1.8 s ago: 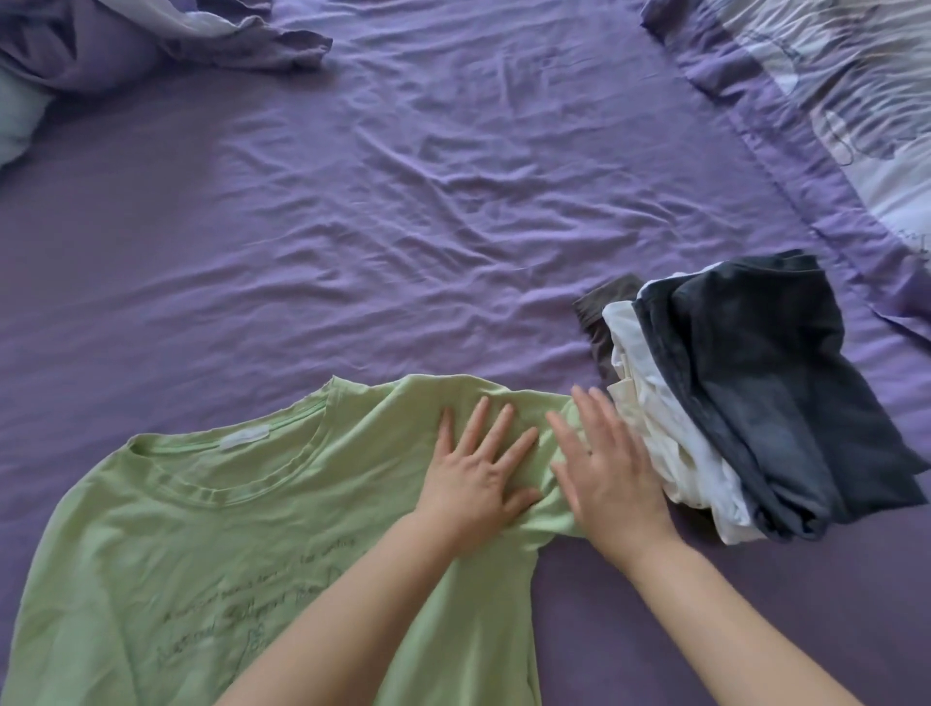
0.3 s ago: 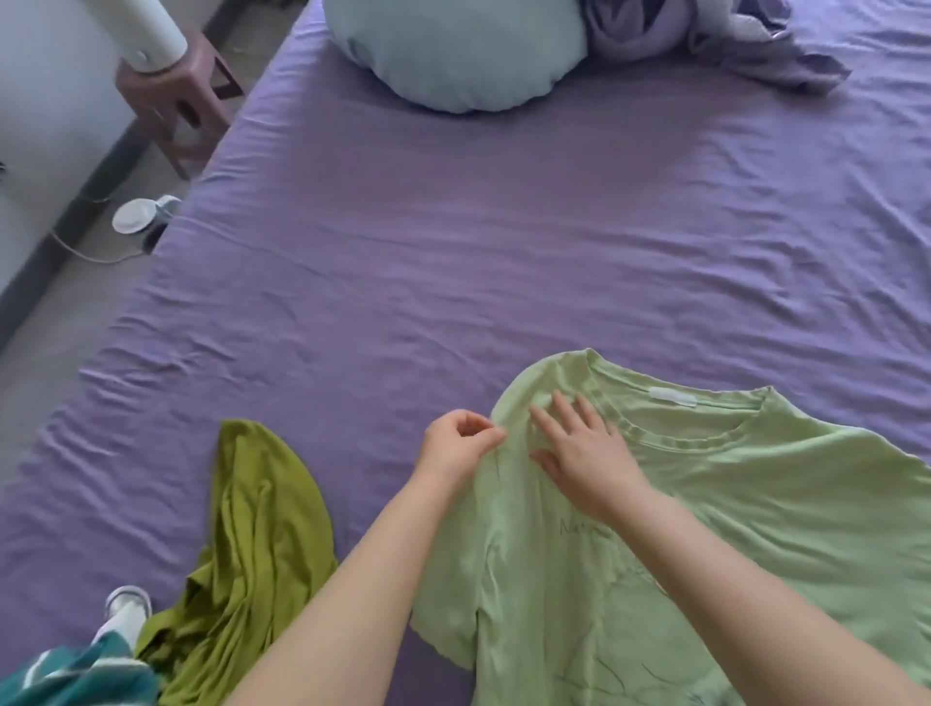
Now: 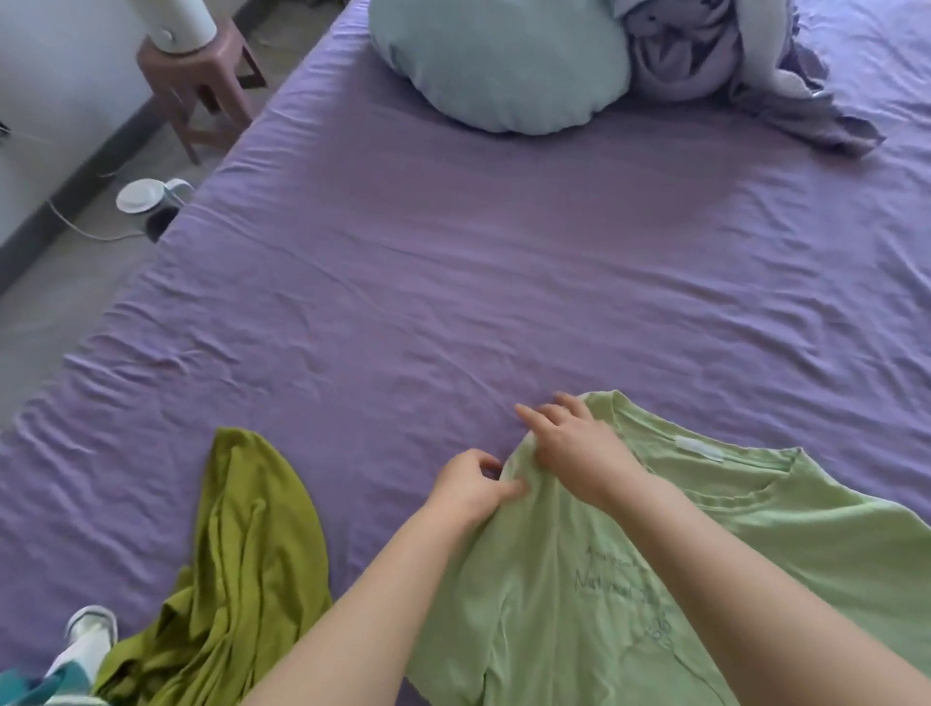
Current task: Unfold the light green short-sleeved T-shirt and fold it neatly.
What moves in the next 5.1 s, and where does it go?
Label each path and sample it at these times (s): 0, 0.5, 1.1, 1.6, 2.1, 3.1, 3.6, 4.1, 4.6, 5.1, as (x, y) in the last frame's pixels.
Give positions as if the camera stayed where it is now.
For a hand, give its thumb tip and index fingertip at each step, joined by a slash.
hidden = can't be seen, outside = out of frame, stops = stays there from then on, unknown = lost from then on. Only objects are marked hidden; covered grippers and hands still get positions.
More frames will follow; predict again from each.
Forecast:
light green T-shirt: (655, 597) (653, 592) (605, 585) (574, 580) (612, 579) (620, 593) (598, 650) (680, 694) outside (656, 675)
left hand: (524, 481)/(509, 466) (510, 514)/(507, 507) (405, 429)/(387, 425) (363, 464)/(355, 449) (374, 492)/(363, 475) (352, 511)/(351, 467) (370, 546)/(355, 521) (505, 603)/(541, 563) (605, 616)/(583, 507) outside/(818, 626)
right hand: (543, 441)/(521, 405) (565, 426)/(563, 417) (503, 427)/(500, 405) (501, 403)/(504, 394) (440, 517)/(463, 454) (387, 476)/(390, 427) (407, 429)/(402, 414) (600, 490)/(576, 452) (685, 632)/(670, 567) outside

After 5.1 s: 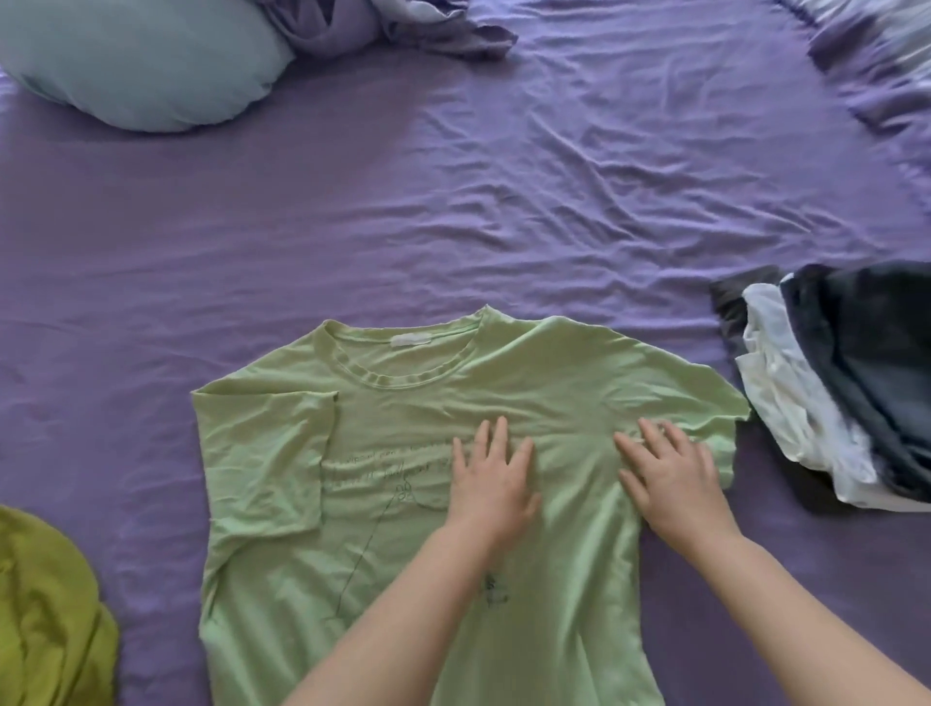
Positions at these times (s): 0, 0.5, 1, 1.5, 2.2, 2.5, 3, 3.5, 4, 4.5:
light green T-shirt: (415, 524) (439, 511) (421, 479) (420, 504) (408, 483) (410, 487) (448, 554) (443, 634) (443, 672) outside
left hand: (540, 486)/(529, 430) (621, 464)/(634, 413) (540, 349)/(565, 379) (523, 400)/(505, 350) (526, 374)/(518, 373) (523, 347)/(510, 347) (489, 600)/(482, 539) outside outside outside
right hand: (615, 468)/(612, 430) (675, 454)/(733, 405) (569, 466)/(558, 386) (606, 487)/(577, 440) (570, 454)/(559, 433) (566, 453)/(565, 432) (560, 559)/(571, 485) outside outside outside

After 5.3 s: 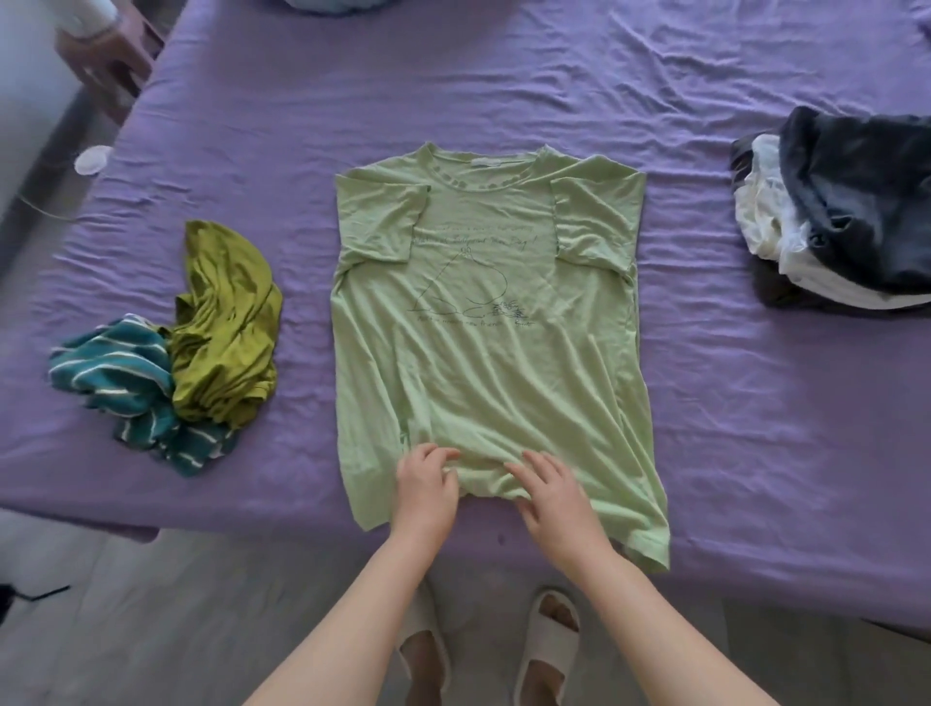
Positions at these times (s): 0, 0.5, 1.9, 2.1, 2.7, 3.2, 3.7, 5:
light green T-shirt: (492, 335) (485, 340) (462, 339) (459, 339) (475, 331) (468, 328) (460, 328) (459, 338)
left hand: (445, 469)/(454, 452) (354, 447)/(352, 436) (308, 487)/(310, 470) (402, 511)/(405, 483) (441, 493)/(444, 447) (417, 460)/(411, 469) (480, 495)/(472, 460) (309, 482)/(302, 481)
right hand: (517, 491)/(509, 456) (398, 473)/(399, 442) (437, 516)/(440, 491) (455, 503)/(461, 500) (499, 515)/(492, 477) (504, 460)/(503, 469) (490, 471)/(491, 474) (399, 484)/(395, 449)

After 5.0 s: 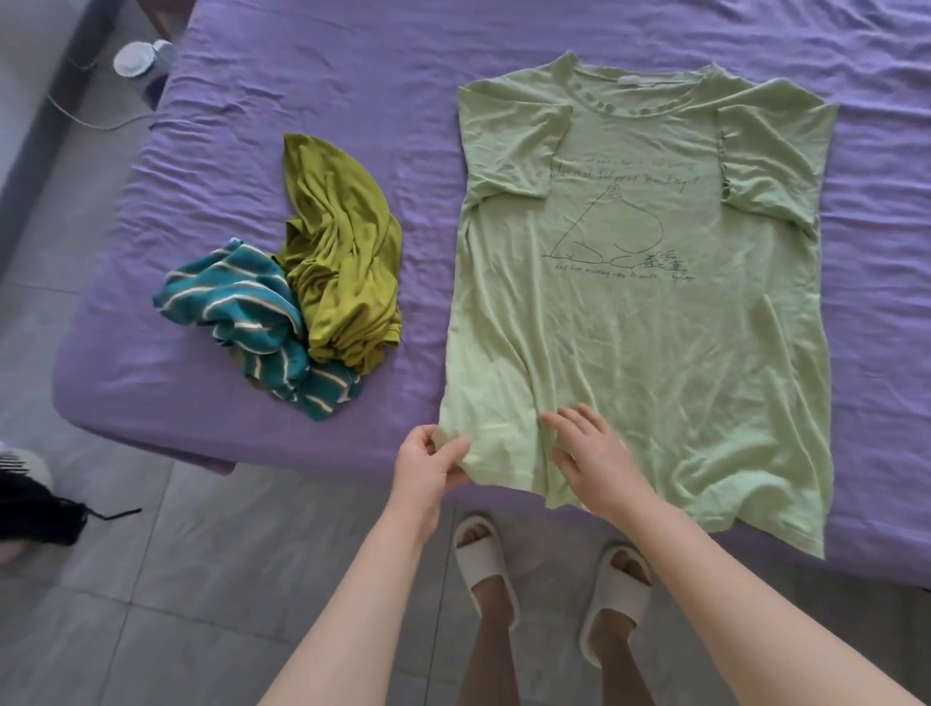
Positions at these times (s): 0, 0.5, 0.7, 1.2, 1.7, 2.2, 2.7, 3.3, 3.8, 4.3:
light green T-shirt: (640, 291) (634, 293) (632, 294) (634, 301) (655, 313) (645, 307) (662, 258) (688, 263) (650, 292) (648, 308)
left hand: (466, 438)/(456, 436) (398, 447)/(394, 470) (416, 444)/(411, 420) (644, 473)/(669, 445) (754, 498)/(773, 466) (769, 376)/(776, 362) (814, 224)/(818, 224) (837, 239)/(838, 233) (730, 430)/(760, 393) (498, 426)/(436, 396)
right hand: (555, 445)/(544, 407) (560, 464)/(552, 422) (590, 464)/(579, 446) (777, 475)/(785, 455) (859, 498)/(858, 471) (822, 385)/(823, 368) (821, 324)/(817, 327) (817, 397)/(843, 397) (823, 451)/(870, 413) (785, 487)/(826, 469)

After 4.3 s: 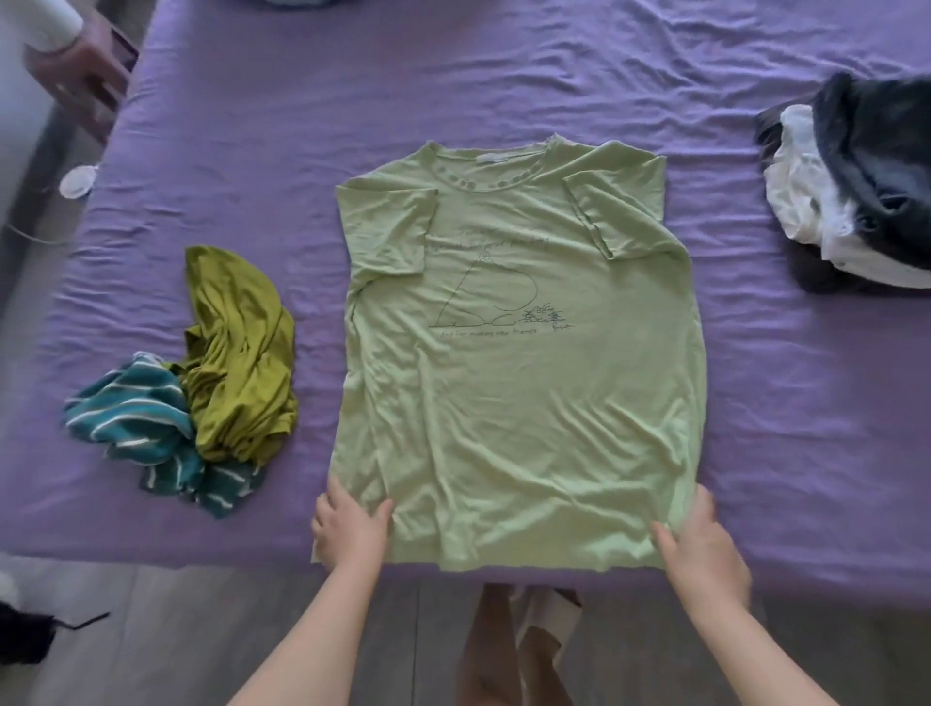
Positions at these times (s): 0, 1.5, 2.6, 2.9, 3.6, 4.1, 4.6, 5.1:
light green T-shirt: (516, 364) (492, 221) (497, 217) (496, 221) (485, 220) (489, 232) (494, 222) (501, 222)
left hand: (388, 497)/(327, 476) (359, 172)/(369, 166) (454, 139)/(446, 151) (394, 162)/(376, 145) (340, 155)/(339, 167) (555, 216)/(561, 215) (587, 223)/(569, 202) (635, 205)/(630, 169)
right hand: (658, 522)/(695, 498) (630, 144)/(624, 137) (548, 134)/(551, 135) (522, 160)/(524, 161) (550, 143)/(547, 143) (633, 162)/(638, 160) (663, 156)/(661, 161) (686, 135)/(682, 134)

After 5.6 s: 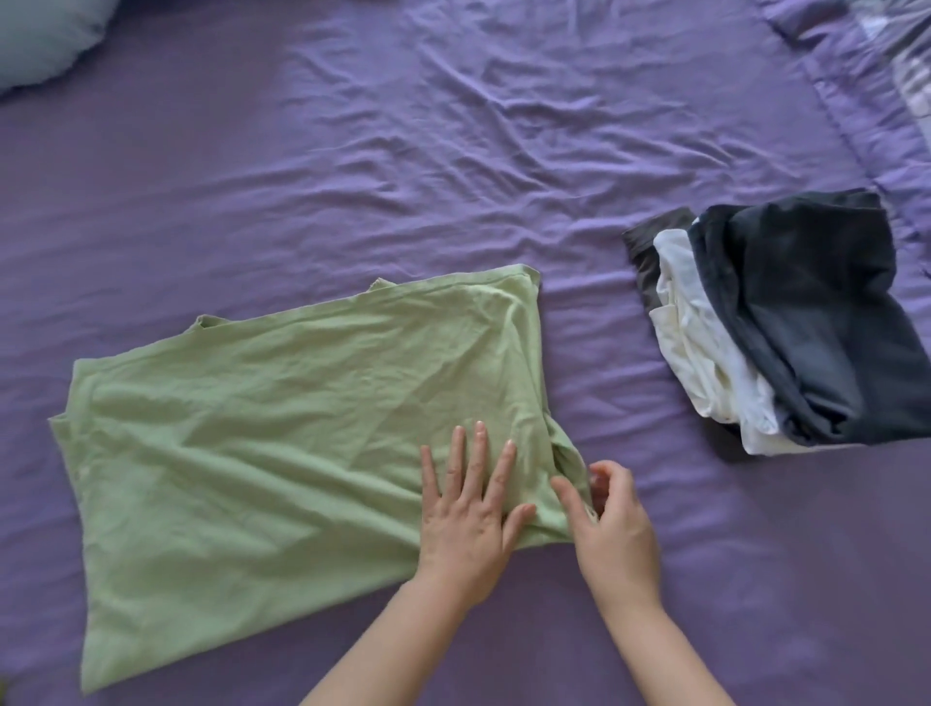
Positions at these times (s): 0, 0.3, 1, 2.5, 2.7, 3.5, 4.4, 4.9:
light green T-shirt: (313, 451) (324, 454) (334, 462) (189, 501) (204, 493) (215, 642) (221, 681) (281, 629)
left hand: (527, 505)/(501, 453) (508, 574)/(499, 511) (573, 474)/(545, 440) (92, 594)/(84, 552) (100, 575)/(65, 564) outside (93, 704)/(91, 704) (179, 651)/(136, 687)
right hand: (552, 486)/(584, 473) (594, 479)/(597, 496) (561, 389)/(571, 368) (85, 423)/(79, 363) (175, 467)/(165, 408) (384, 667)/(397, 656) (313, 565)/(311, 536) (338, 557)/(394, 517)

